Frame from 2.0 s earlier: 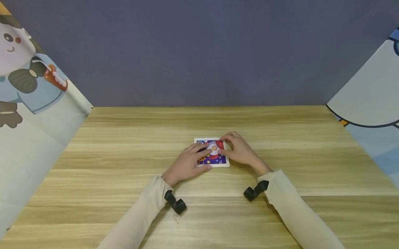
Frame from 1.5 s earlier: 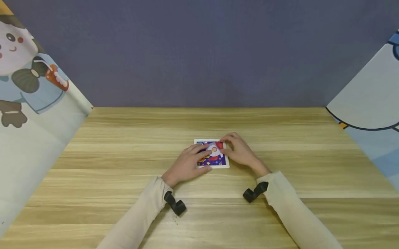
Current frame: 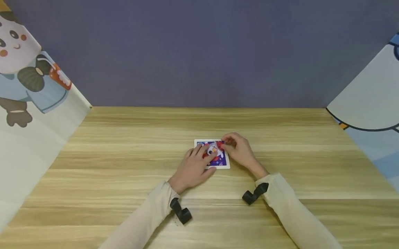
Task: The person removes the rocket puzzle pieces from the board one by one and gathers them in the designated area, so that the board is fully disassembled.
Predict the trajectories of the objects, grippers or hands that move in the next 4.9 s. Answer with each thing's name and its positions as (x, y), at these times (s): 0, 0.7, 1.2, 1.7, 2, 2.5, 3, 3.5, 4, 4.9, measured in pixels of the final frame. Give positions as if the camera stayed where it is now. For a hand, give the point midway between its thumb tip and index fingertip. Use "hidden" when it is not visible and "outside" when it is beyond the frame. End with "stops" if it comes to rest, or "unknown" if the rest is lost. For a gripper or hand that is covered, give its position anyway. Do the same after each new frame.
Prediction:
red and purple corner puzzle piece: (220, 145) (220, 146) (220, 145) (219, 145) (220, 145) (225, 141) (232, 140) (246, 139) (266, 139) (274, 139)
right hand: (224, 144) (223, 144) (223, 143) (223, 143) (222, 142) (229, 138) (236, 137) (251, 135) (271, 134) (281, 134)

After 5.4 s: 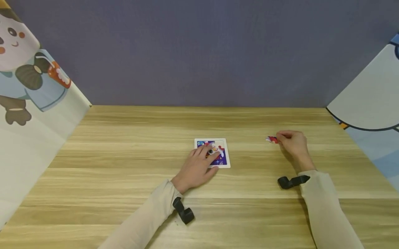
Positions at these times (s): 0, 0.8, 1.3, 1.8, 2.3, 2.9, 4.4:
right hand: (281, 134) (278, 137) (271, 135) (261, 136) (245, 141) (231, 146) (225, 150)

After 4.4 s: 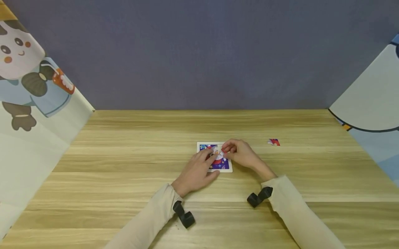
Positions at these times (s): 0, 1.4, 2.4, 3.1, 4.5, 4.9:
white, red and purple edge puzzle piece: (223, 156) (224, 156) (237, 156) (248, 158) (277, 158) (282, 158)
right hand: (225, 153) (226, 151) (238, 151) (249, 152) (280, 150) (286, 150)

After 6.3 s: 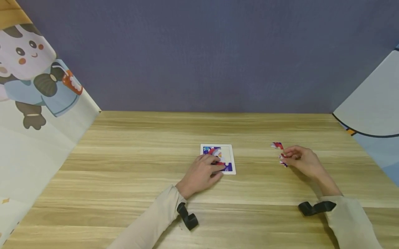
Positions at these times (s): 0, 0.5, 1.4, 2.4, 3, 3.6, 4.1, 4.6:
right hand: (286, 157) (288, 157) (272, 153) (246, 157) (237, 160) (233, 163) (233, 166) (233, 167)

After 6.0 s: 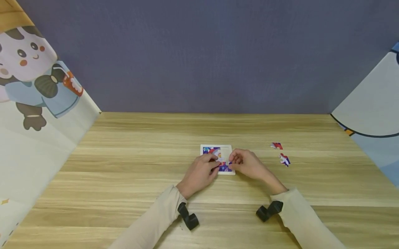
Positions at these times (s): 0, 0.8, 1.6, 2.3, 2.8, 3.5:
purple starry corner puzzle piece: (226, 167) (226, 167) (232, 168) (240, 170) (246, 173) (260, 171)
right hand: (232, 166) (233, 165) (238, 166) (246, 168) (251, 170) (266, 168)

